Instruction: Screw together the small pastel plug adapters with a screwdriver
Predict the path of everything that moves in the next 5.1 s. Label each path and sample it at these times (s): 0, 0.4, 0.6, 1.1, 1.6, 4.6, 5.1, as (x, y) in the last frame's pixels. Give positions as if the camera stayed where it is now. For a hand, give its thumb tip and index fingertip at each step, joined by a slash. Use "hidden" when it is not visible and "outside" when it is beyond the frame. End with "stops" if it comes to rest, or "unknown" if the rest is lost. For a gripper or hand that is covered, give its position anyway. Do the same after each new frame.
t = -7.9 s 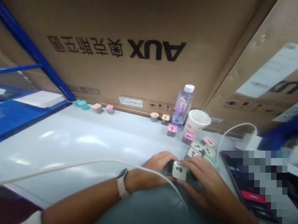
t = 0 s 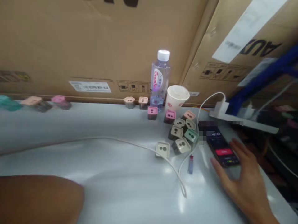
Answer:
cream square plug adapter: (162, 151) (162, 151) (162, 151) (164, 142) (163, 138) (159, 129) (159, 129)
right hand: (213, 160)/(230, 141) (192, 158)/(200, 133) (184, 155)/(183, 137) (203, 163)/(202, 155) (201, 160)/(200, 151) (217, 171)/(215, 169) (204, 165)/(201, 162)

